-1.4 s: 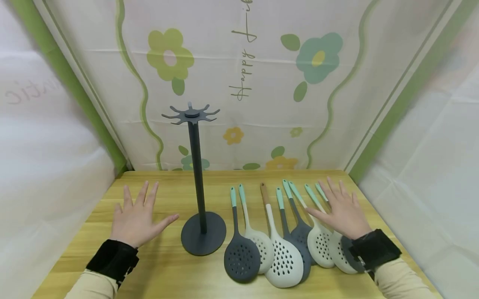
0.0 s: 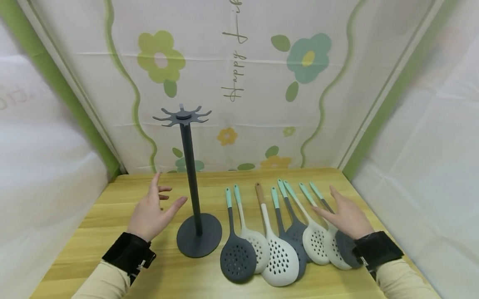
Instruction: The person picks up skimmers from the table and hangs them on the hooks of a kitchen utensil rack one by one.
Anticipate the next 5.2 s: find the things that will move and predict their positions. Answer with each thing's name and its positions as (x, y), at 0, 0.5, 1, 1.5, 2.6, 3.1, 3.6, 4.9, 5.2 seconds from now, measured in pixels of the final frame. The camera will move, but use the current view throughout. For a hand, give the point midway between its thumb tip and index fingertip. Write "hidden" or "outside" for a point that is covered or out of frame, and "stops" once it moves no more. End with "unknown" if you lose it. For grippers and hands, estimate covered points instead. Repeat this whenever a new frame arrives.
left hand: (168, 185) (189, 188) (195, 185) (199, 189) (198, 191) stops
right hand: (324, 198) (329, 204) (333, 207) (337, 210) (339, 215) (338, 217) (337, 221) (340, 222) (342, 221)

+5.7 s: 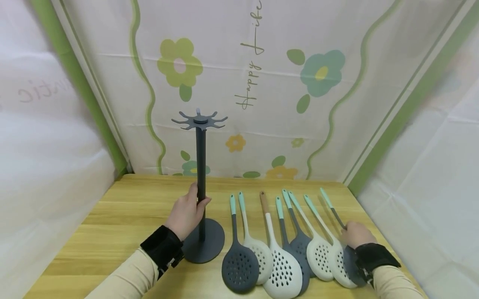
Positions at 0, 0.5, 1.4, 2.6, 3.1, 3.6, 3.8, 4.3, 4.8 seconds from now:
dark gray skimmer with mint handle: (338, 218) (336, 214) (334, 212) (328, 205) (326, 203) (323, 202) (321, 201) (317, 200) (315, 199)
right hand: (347, 235) (345, 231) (342, 226) (337, 219) (336, 217) (332, 215) (330, 215) (325, 213) (323, 211)

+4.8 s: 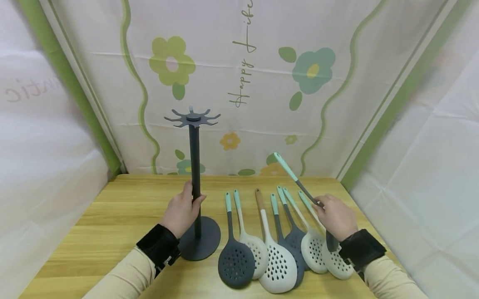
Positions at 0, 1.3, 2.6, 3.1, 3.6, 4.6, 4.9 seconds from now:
dark gray skimmer with mint handle: (308, 194) (305, 190) (296, 188) (294, 187) (293, 186) (283, 180) (279, 178)
right hand: (316, 206) (310, 202) (301, 198) (298, 197) (296, 195) (284, 190) (280, 189)

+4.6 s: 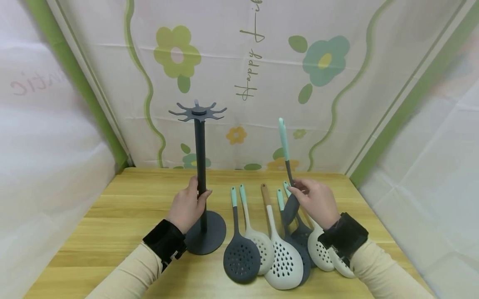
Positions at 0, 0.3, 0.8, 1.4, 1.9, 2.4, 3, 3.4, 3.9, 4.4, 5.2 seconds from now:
dark gray skimmer with mint handle: (290, 177) (287, 175) (281, 175) (275, 172) (268, 170) (262, 169) (256, 168) (250, 167) (247, 167) (244, 168) (238, 170)
right hand: (292, 187) (287, 186) (281, 187) (275, 183) (269, 182) (262, 180) (256, 181) (252, 181) (249, 180) (246, 181) (239, 184)

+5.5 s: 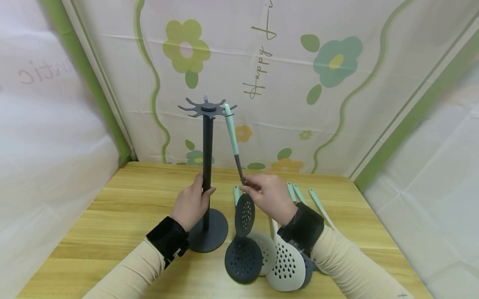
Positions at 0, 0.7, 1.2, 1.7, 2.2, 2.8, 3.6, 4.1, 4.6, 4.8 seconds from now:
dark gray skimmer with mint handle: (239, 170) (234, 170) (230, 170) (228, 169) stops
right hand: (240, 186) (233, 187) (229, 187) (227, 185) (224, 186) (224, 185) (229, 187) (240, 191) (244, 198) (246, 199)

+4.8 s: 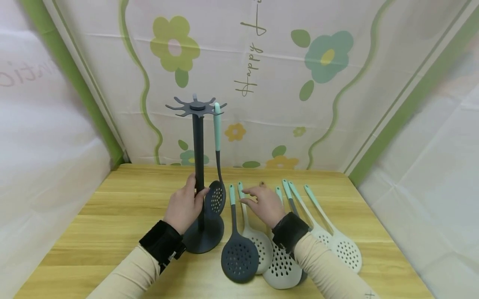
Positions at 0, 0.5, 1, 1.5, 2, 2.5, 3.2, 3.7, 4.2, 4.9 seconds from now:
right hand: (241, 198) (251, 200) (263, 200) (268, 200) (271, 201) (278, 202) (288, 204) (297, 204) (306, 207) (320, 212)

